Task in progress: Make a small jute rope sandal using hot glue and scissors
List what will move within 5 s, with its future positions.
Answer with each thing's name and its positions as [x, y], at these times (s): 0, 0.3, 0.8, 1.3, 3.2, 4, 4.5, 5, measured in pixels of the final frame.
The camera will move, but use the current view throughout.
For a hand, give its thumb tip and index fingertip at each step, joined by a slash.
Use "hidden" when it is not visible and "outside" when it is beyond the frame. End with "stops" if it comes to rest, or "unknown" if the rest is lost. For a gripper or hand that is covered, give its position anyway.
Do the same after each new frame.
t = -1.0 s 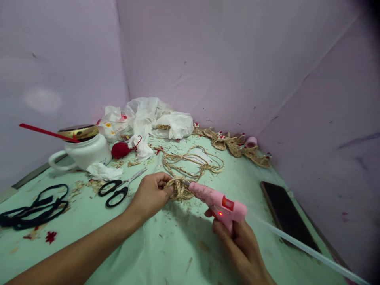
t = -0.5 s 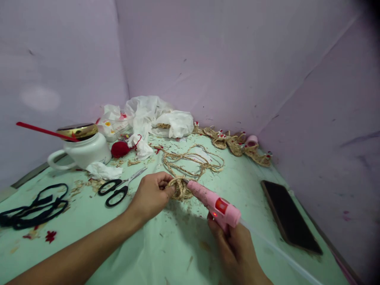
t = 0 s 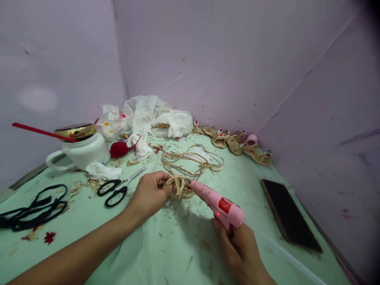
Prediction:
small woven jute sandal: [179, 188] [179, 188] [184, 179] [185, 177] [184, 179] [200, 213] [208, 210] [236, 180]
pink hot glue gun: [221, 207] [219, 205] [247, 208] [225, 215] hidden [219, 176] [221, 181] [221, 181]
left hand: [174, 187]/[175, 186] [174, 187]/[176, 185] [164, 183]/[175, 181] [166, 183]/[176, 183] [165, 181]/[174, 180] [185, 201]/[171, 195] [188, 205]/[186, 196] [219, 185]/[220, 187]
right hand: [214, 220]/[215, 227] [215, 220]/[212, 221] [237, 222]/[230, 220] [225, 233]/[219, 211] unknown

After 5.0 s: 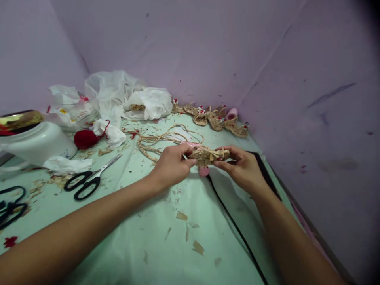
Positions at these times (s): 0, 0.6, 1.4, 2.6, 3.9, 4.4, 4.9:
small woven jute sandal: [209, 155] [211, 150] [210, 152] [210, 153] [211, 154] [217, 152] [226, 142]
left hand: [193, 162]/[193, 164] [200, 158]/[201, 161] unknown
right hand: [213, 163]/[215, 154] [216, 155]/[216, 143] [216, 157]/[215, 148] [217, 158]/[217, 152] [216, 160]/[219, 156] [220, 156]/[223, 153] [226, 151]/[229, 150]

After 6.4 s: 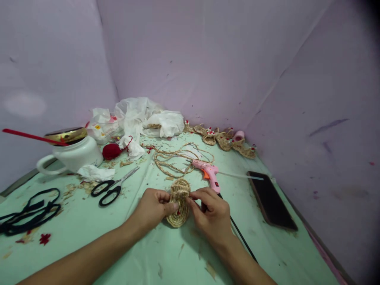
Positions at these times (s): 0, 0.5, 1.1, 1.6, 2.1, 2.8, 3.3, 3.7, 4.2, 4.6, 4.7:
small woven jute sandal: [179, 203] [184, 202] [183, 200] [181, 190] [182, 194] [187, 198] [185, 185] [184, 185] [184, 184] [191, 200] [193, 202]
left hand: [183, 205]/[176, 213] [175, 199]/[174, 197] [174, 197]/[175, 198] [165, 174]/[163, 177] [176, 196]/[172, 190] [172, 184]/[169, 170] [184, 200]/[180, 204] [182, 197]/[175, 203] [180, 198]/[173, 201] [185, 210]/[178, 213] [186, 210]/[179, 214]
right hand: [190, 198]/[187, 197] [193, 197]/[189, 195] [191, 205]/[195, 209] [199, 197]/[198, 197] [205, 191]/[206, 186] [196, 200]/[197, 188] [195, 195]/[199, 185] [222, 178]/[220, 178] [239, 175]/[238, 176] [208, 184]/[205, 183] [203, 188]/[203, 190]

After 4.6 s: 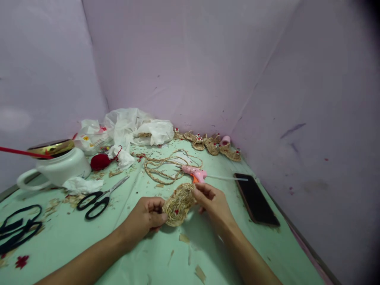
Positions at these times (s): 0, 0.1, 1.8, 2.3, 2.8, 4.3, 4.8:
small woven jute sandal: [179, 205] [180, 207] [185, 195] [175, 224] [176, 190] [188, 201] [187, 202]
black-handled scissors: [102, 199] [102, 199] hidden [146, 193] [155, 201] [168, 219] [166, 220]
right hand: [193, 188]/[192, 187] [189, 192]/[190, 194] [181, 200]/[181, 197] [182, 237]/[179, 231] [185, 203]/[186, 181] [196, 189]/[196, 196] [197, 189]/[197, 198]

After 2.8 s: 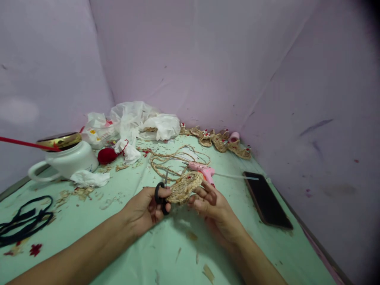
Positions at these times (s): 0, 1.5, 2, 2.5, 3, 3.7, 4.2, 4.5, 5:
small woven jute sandal: [185, 188] [196, 199] [196, 200] [196, 200] [193, 201] [193, 201] [194, 198] stops
black-handled scissors: [163, 198] [179, 217] [177, 217] [176, 216] [173, 211] [173, 210] stops
left hand: [171, 192]/[169, 191] [166, 227]/[179, 201] [163, 225]/[178, 203] [159, 225]/[176, 203] [156, 217]/[173, 201] [155, 217]/[174, 197] [159, 214]/[174, 191] [153, 214]/[174, 195] [161, 218]/[174, 190]
right hand: [195, 202]/[195, 178] [205, 187]/[205, 194] [206, 187]/[206, 196] [205, 188]/[205, 196] [205, 189]/[205, 197] [205, 189]/[205, 196] [207, 188]/[204, 193] [207, 186]/[206, 194] [202, 186]/[200, 196]

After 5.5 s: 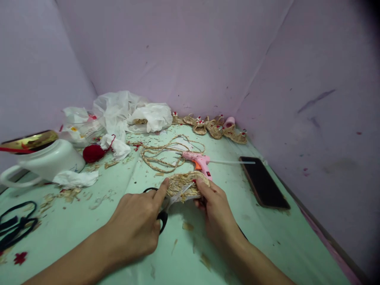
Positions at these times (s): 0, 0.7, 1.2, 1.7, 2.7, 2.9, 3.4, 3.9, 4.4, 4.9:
small woven jute sandal: [186, 187] [186, 186] [188, 187] [186, 188] [189, 191] [185, 194] [183, 197] [187, 192] [189, 188] [183, 194]
black-handled scissors: [166, 203] [168, 201] [168, 203] [169, 203] [162, 195] [161, 196] [160, 194] stops
left hand: [156, 217]/[170, 179] [159, 214]/[169, 193] [152, 217]/[165, 208] [154, 218]/[167, 207] [152, 206]/[166, 185] [151, 210]/[165, 184] [145, 207]/[164, 185] [149, 205]/[164, 178] [149, 209]/[163, 180] [147, 207]/[164, 182]
right hand: [197, 177]/[193, 184] [202, 175]/[196, 187] [203, 175]/[201, 191] [201, 177]/[199, 193] [203, 177]/[198, 188] [201, 179]/[194, 192] [198, 179]/[187, 188] [201, 175]/[201, 191] [205, 174]/[194, 182] [199, 180]/[188, 190]

